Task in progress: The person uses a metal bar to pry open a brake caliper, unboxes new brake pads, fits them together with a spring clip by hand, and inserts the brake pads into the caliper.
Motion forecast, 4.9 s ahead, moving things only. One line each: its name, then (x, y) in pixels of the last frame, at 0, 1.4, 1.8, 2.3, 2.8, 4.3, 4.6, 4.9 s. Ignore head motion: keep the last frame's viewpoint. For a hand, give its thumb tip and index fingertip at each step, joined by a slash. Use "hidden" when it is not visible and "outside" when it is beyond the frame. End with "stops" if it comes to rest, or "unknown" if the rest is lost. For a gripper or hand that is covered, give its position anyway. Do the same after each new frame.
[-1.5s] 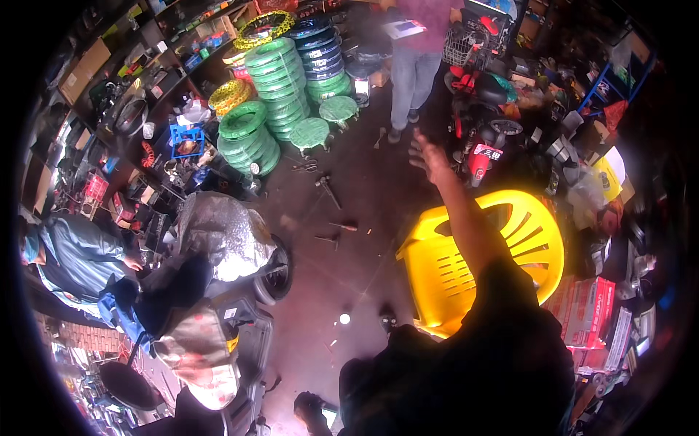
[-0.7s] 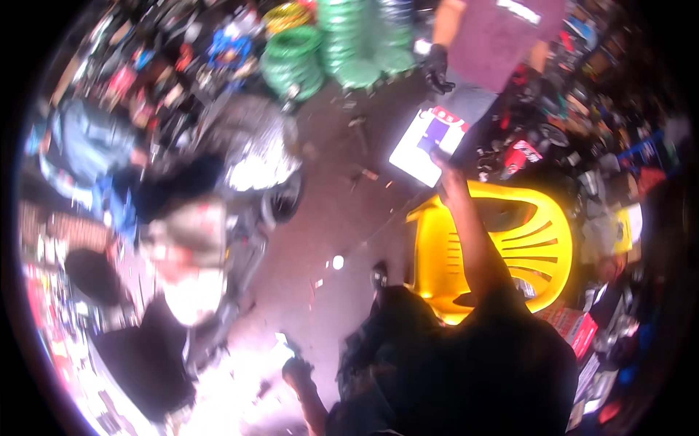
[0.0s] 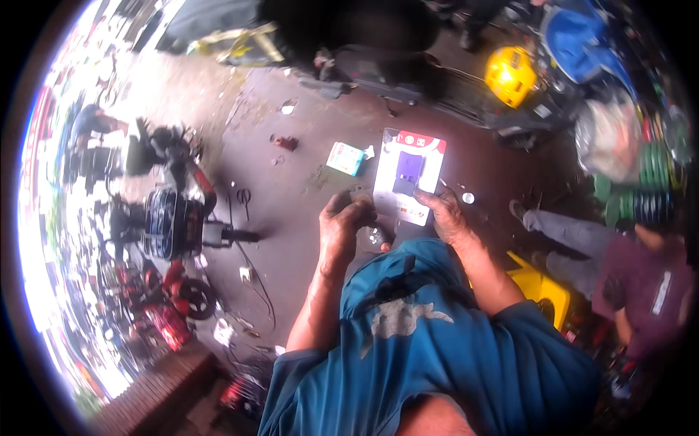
white and red brake pad package: (408, 174) (140, 164) (139, 124) (134, 103) (142, 84) outside outside outside
worn dark brake pad: hidden hidden hidden (151, 124) (148, 110) hidden hidden hidden
left hand: (362, 204)/(365, 195) (169, 181)/(164, 175) (164, 146)/(159, 135) (152, 123)/(148, 120) (146, 105)/(150, 108) outside outside (313, 4)/(315, 6)
right hand: (423, 191)/(410, 182) (189, 164)/(190, 166) (173, 129)/(176, 133) (152, 108)/(154, 113) (148, 90)/(153, 95) (220, 4)/(227, 0) (250, 20)/(254, 22) (308, 51)/(311, 56)

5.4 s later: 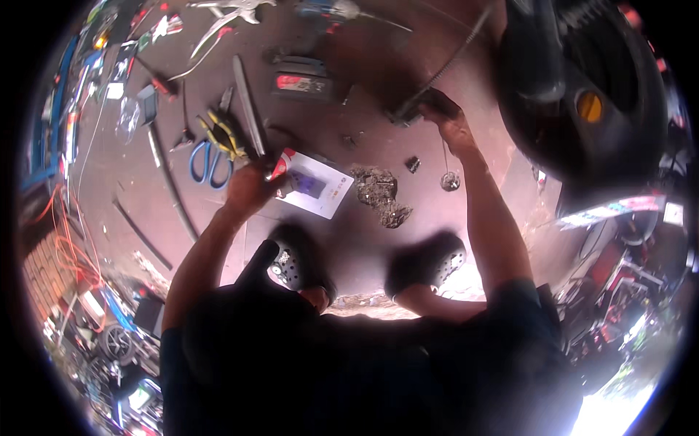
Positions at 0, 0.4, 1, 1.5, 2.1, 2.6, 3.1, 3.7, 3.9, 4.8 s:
black brake caliper with hose: (411, 112) (399, 111) (388, 106) (398, 110) (402, 107) (407, 107) (405, 108) (405, 110) (405, 110) (410, 114)
flat metal bar (file) with dark handle: (249, 106) (249, 106) (239, 108) (240, 104) (340, 136) (346, 120) (351, 125) (351, 128) (352, 130) (368, 144)
left hand: (282, 170)/(274, 165) (258, 155)/(248, 148) (255, 147)/(243, 147) (237, 141)/(240, 140) (286, 194)/(297, 178) (312, 138)/(312, 152) (328, 157)/(322, 155) (321, 169)/(319, 178) (326, 174)/(320, 181) (340, 187)/(341, 192)
right hand: (423, 104)/(423, 88) (414, 87)/(405, 84) (410, 79)/(386, 77) (412, 88)/(396, 84) (411, 89)/(404, 86) (411, 92)/(406, 90) (412, 93)/(407, 91) (415, 85)/(408, 89) (417, 85)/(408, 91) (420, 90)/(414, 93)

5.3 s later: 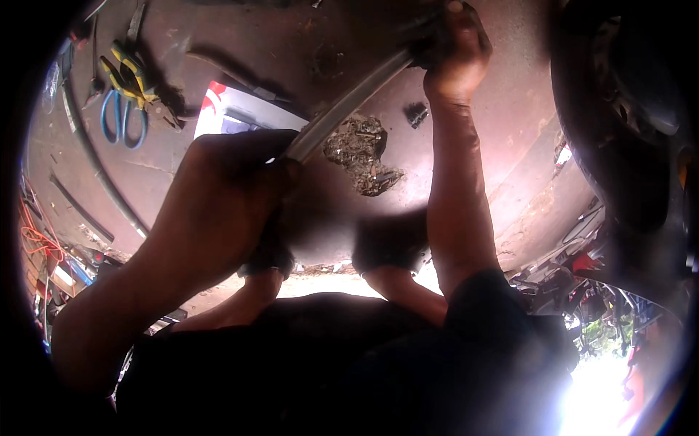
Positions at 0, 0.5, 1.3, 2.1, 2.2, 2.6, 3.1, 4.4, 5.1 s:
white and red brake pad package: (245, 116) (245, 116) (245, 116) (245, 116) (245, 116) (245, 116) (245, 116) (234, 155) (232, 208)
black brake caliper with hose: (431, 41) (438, 42) (432, 43) (427, 38) (429, 33) (418, 29) (474, 39) (443, 28) (443, 28)
flat metal bar (file) with dark handle: (336, 112) (292, 117) (304, 66) (172, 114) (147, 128) (158, 127) (133, 135) (132, 154) (132, 154)
left hand: (289, 176)/(297, 171) (271, 164)/(266, 153) (252, 123)/(252, 128) (158, 184)/(159, 173) (153, 191)/(148, 179) (176, 178)/(165, 165) (190, 160)/(184, 146) (225, 143)/(226, 116) (201, 219)/(199, 208)
right hand: (459, 5)/(442, 6) (475, 17)/(441, 8) (482, 21)/(445, 13) (464, 17)/(444, 10) (474, 14)/(452, 5) outside/(453, 11) (510, 29)/(474, 32) (257, 146)/(256, 127) (273, 105)/(265, 110)

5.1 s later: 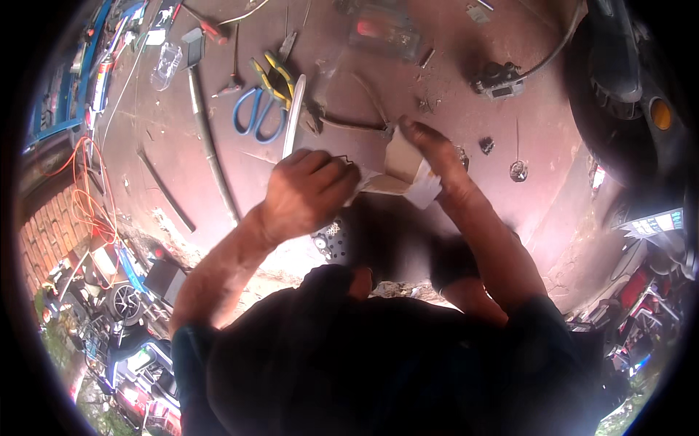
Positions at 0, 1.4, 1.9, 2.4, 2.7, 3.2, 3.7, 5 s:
white and red brake pad package: (382, 174) (352, 146) (331, 163) (333, 171) (342, 171) (332, 163) (324, 169) (331, 163)
torn white card piece: (413, 169) (427, 175) stops
left hand: (344, 188)/(354, 172) (344, 168)/(344, 159) (288, 163)/(290, 154) (326, 183)/(315, 157) (352, 189)/(345, 179) (341, 171)/(340, 163) (324, 155)/(331, 159) (307, 150)/(314, 155)
right hand: (406, 122)/(394, 129) (371, 145)/(363, 143) (369, 153)/(361, 141) (349, 165)/(344, 158) (351, 139)/(357, 152) (353, 140)/(345, 144) (347, 163)/(346, 149) (367, 164)/(368, 160)

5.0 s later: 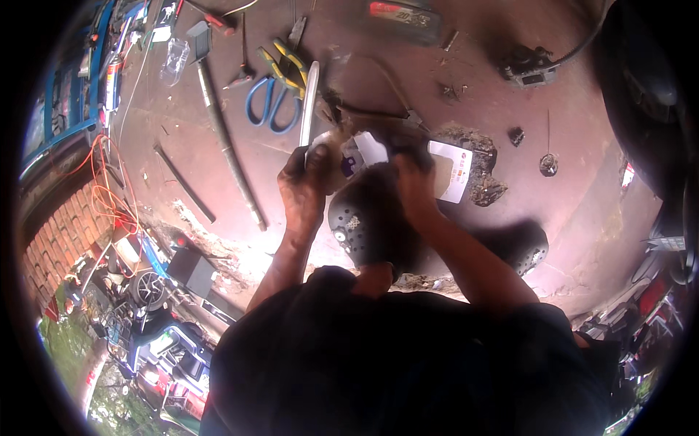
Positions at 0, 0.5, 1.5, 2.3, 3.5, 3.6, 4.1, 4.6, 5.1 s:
white and red brake pad package: (347, 156) (337, 158) (333, 162) (349, 175) hidden hidden hidden hidden hidden
purple brake pad: (348, 166) hidden hidden (380, 182) (369, 145) (369, 143) (372, 152) (351, 148) (344, 150)
small metal spring clip: hidden hidden hidden hidden (348, 156) (347, 157) (320, 164) (340, 157) (332, 155)
left hand: (319, 145)/(329, 148) (315, 154)/(328, 163) (312, 170)/(320, 172) (366, 186)/(363, 149) (349, 167)/(354, 156) (346, 169)/(351, 159) (313, 170)/(320, 158) (334, 165)/(333, 150) (329, 160)/(330, 155)
right hand: (386, 156)/(387, 151) (351, 182)/(352, 159) (343, 193)/(346, 177) (374, 176)/(369, 176) (363, 170)/(366, 151) (359, 176)/(362, 156) (374, 155)/(369, 136) (368, 143)/(367, 135) (360, 149)/(363, 141)

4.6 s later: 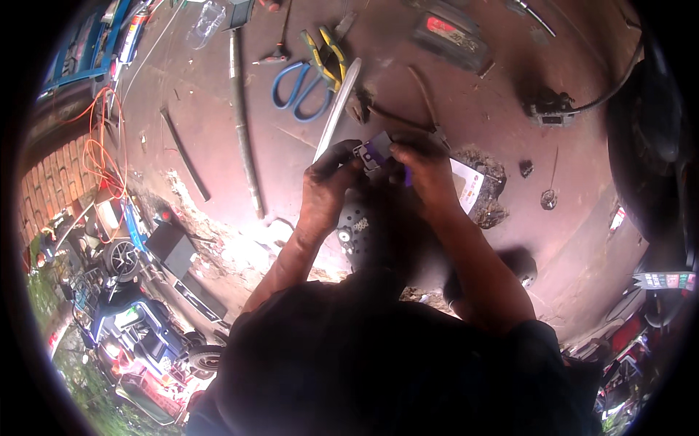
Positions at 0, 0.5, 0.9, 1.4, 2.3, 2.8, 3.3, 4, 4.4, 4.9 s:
purple brake pad: (377, 149) (370, 150) (369, 150) (369, 156) (369, 158) (371, 159) (382, 151) (382, 142) (392, 139) (382, 144)
purple brake pad: (408, 175) (404, 179) (402, 181) (404, 180) (399, 184) (397, 186) (407, 176) (399, 175) (367, 173) (371, 166)
small metal spring clip: (365, 156) (358, 152) (358, 152) (357, 157) (359, 157) (362, 159) (372, 153) (372, 142) (385, 134) (383, 139)
left hand: (359, 162)/(358, 148) (355, 156)/(355, 151) (350, 155)/(352, 153) (352, 159)/(354, 156) (354, 160)/(357, 160) (358, 161)/(361, 155) (342, 150)/(350, 146) (392, 178)/(391, 174) (353, 168)/(350, 160) (373, 162)/(370, 155)
right hand: (395, 147)/(393, 140) (387, 152)/(389, 145) (386, 154)/(386, 147) (388, 150)/(383, 153) (379, 172)/(375, 157) (382, 159)/(379, 155) (399, 149)/(387, 146) (391, 166)/(389, 141) (407, 147)/(400, 138) (388, 161)/(389, 149)

